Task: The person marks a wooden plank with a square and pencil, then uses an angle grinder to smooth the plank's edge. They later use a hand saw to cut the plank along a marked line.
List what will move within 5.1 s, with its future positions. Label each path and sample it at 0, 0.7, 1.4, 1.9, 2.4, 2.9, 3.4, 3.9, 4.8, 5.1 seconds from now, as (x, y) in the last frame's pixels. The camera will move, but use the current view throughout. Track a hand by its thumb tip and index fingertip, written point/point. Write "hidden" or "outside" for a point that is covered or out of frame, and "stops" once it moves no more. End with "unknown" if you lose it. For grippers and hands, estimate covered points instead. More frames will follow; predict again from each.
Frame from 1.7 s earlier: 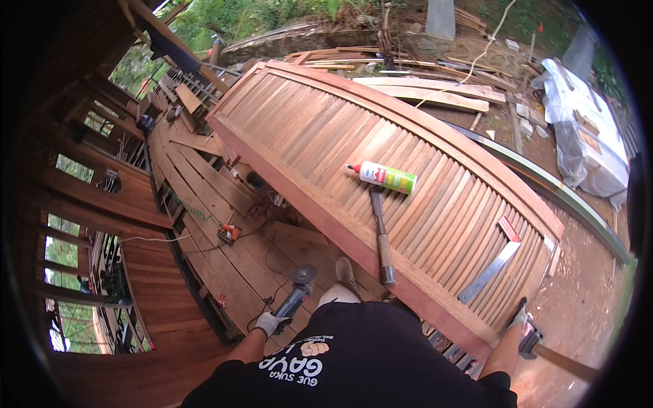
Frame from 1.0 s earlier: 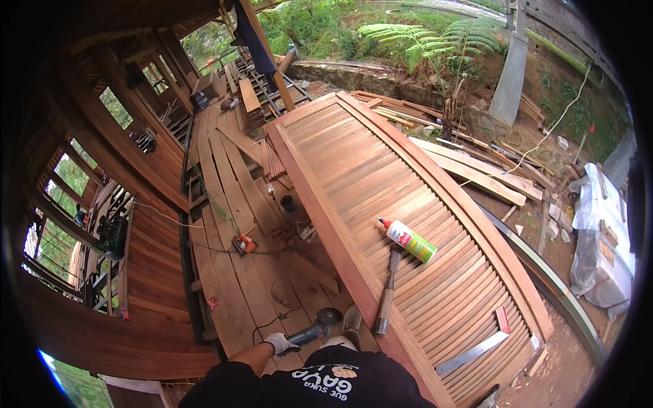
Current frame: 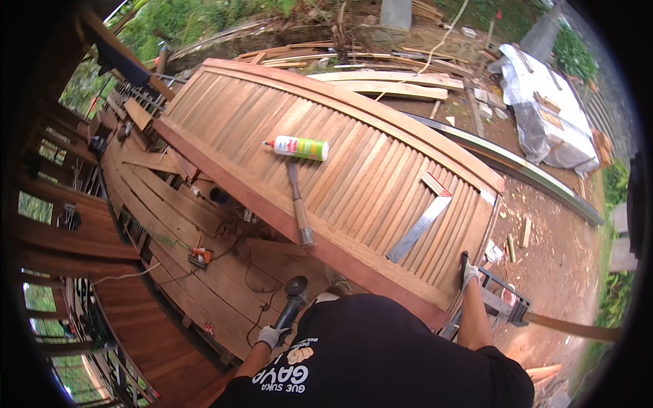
black angle grinder: (291, 308) (276, 280) (283, 282) (304, 320) (408, 354) (432, 384) (464, 367) (485, 334) (474, 329) (466, 337)
knotted black power cord: (264, 307) hidden hidden hidden (308, 352) (341, 358) (370, 360) (394, 361) (369, 350) (372, 347)
left hand: (290, 332)/(280, 335) (277, 302)/(268, 301) (255, 300)/(249, 296) (285, 342)/(283, 335) (376, 383)/(381, 366) (399, 406)/(405, 386) (433, 390)/(433, 368) (391, 367)/(391, 359) (367, 357)/(369, 345) (360, 348)/(359, 343)
right hand: (462, 249)/(466, 267) (457, 251)/(461, 269) (481, 321)/(482, 319) (358, 353)/(359, 348) (426, 364)/(410, 346) (447, 385)/(442, 372) (477, 363)/(467, 351) (494, 321)/(487, 316) (470, 325)/(471, 319) (459, 334)/(462, 327)

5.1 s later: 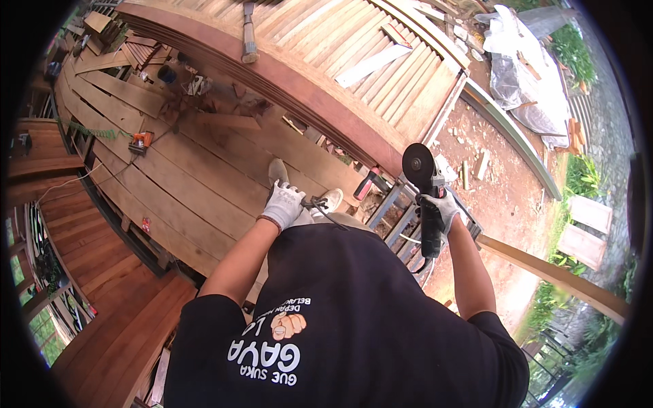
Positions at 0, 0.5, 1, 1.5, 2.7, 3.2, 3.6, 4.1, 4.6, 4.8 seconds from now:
black angle grinder: (428, 203) (430, 206) (426, 208) (427, 212) (425, 207) (425, 202) (425, 195) (425, 195) (424, 184) (424, 184)
knotted black power cord: (315, 205) (326, 203) (332, 200) (333, 204) (329, 202) (327, 200) (327, 197) stops
left hand: (300, 205)/(300, 199) (313, 204)/(311, 201) (318, 203)/(315, 201) (318, 209)/(315, 206) (315, 206)/(313, 203) (313, 203)/(311, 201) (312, 202)/(311, 199) stops
right hand: (420, 196)/(423, 191) (417, 202)/(422, 195) (413, 205)/(418, 199) (414, 209)/(419, 205) (414, 205)/(420, 200) (412, 197)/(417, 193) (411, 192)/(418, 187) (412, 192)/(419, 186) (413, 181)/(419, 176) (414, 180)/(420, 176)

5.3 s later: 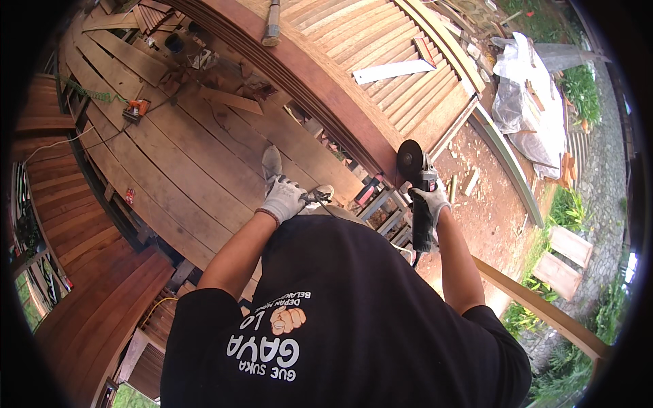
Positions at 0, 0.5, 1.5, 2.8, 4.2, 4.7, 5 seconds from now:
black angle grinder: (421, 196) (422, 200) (420, 219) (423, 191) (422, 210) (421, 221) (424, 219)
right hand: (411, 191)/(418, 185) (411, 193)/(419, 188) (410, 217)/(417, 208) (412, 188)/(418, 184) (410, 208)/(417, 202) (408, 219)/(415, 210) (415, 211)/(420, 209)

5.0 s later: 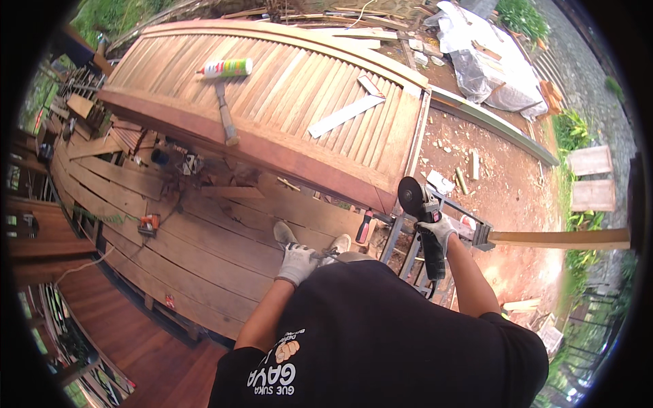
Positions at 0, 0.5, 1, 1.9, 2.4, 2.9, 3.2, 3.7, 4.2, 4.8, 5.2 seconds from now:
black angle grinder: (428, 227) (422, 205) (419, 258) (435, 252) (389, 208) (405, 169) (409, 147) (402, 133) (436, 127) (418, 134) (406, 130)
knotted black power cord: (328, 255) (269, 222) (262, 215) (255, 208) (203, 189) (221, 154) (216, 149) (234, 150) (222, 122) (224, 123) (233, 129)
left hand: (316, 258)/(314, 255) (252, 225)/(254, 220) (242, 206)/(243, 200) (240, 216)/(238, 212) (194, 189)/(193, 187) (200, 156)/(203, 149) (201, 152)/(205, 142) (190, 143)/(196, 150) (182, 125)/(190, 126) (182, 125)/(185, 124) (197, 131)/(199, 132)
right hand: (417, 225)/(422, 220) (419, 191)/(422, 194) (427, 245)/(425, 246) (447, 234)/(436, 236) (395, 187)/(392, 192) (409, 146)/(405, 158) (419, 133)/(413, 140) (407, 112)/(407, 123) (436, 107)/(440, 114) (423, 112)/(423, 122) (410, 112)/(414, 122)

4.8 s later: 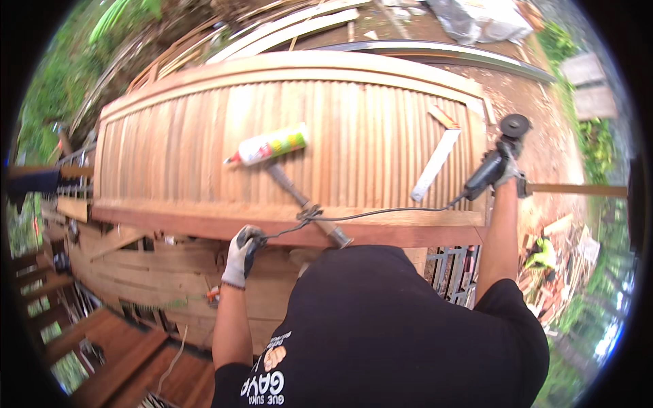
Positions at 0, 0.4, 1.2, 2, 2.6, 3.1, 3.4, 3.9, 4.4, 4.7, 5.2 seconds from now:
black angle grinder: (495, 163) (483, 159) (475, 134) (478, 139) (477, 138) (478, 137) (479, 134) (482, 132) (484, 128) stops
knotted black power cord: (309, 215) (309, 207) (321, 219) (319, 254) (318, 257) (321, 257) (324, 258) (328, 259) (334, 258) (340, 256) (347, 247)
left hand: (258, 239)/(259, 235) (271, 229)/(272, 227) (282, 236)/(277, 227) (265, 266)/(263, 253) (263, 267)/(263, 255) (265, 268)/(267, 256) (265, 268)/(268, 257) (266, 266)/(270, 256) stops
right hand: (498, 141)/(496, 147) (485, 141)/(486, 146) (475, 117)/(476, 125) (478, 125)/(480, 131) (477, 125)/(480, 130) (478, 124)/(480, 131) (478, 120)/(480, 128) (480, 118)/(483, 126) (483, 114)/(484, 121) stops

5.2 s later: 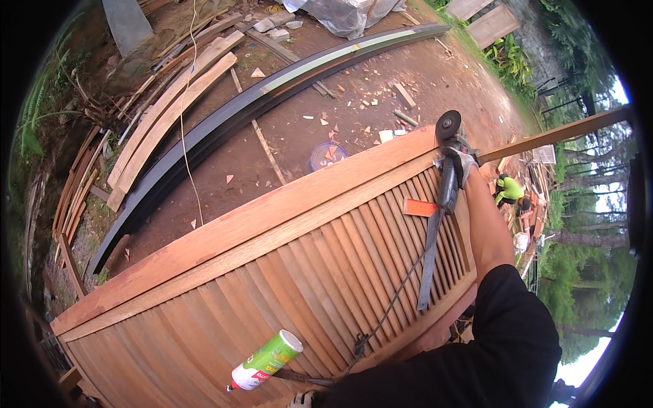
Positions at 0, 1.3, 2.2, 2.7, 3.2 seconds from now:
black angle grinder: (450, 163) (398, 368) outside outside (270, 383)
knotted black power cord: (361, 344) outside outside outside (309, 382)
left hand: (309, 400)/(308, 391) outside outside outside (284, 378)/(281, 383)
right hand: (444, 148)/(444, 154) (421, 362)/(378, 365) outside (390, 350)/(383, 346) (341, 296)/(337, 291)

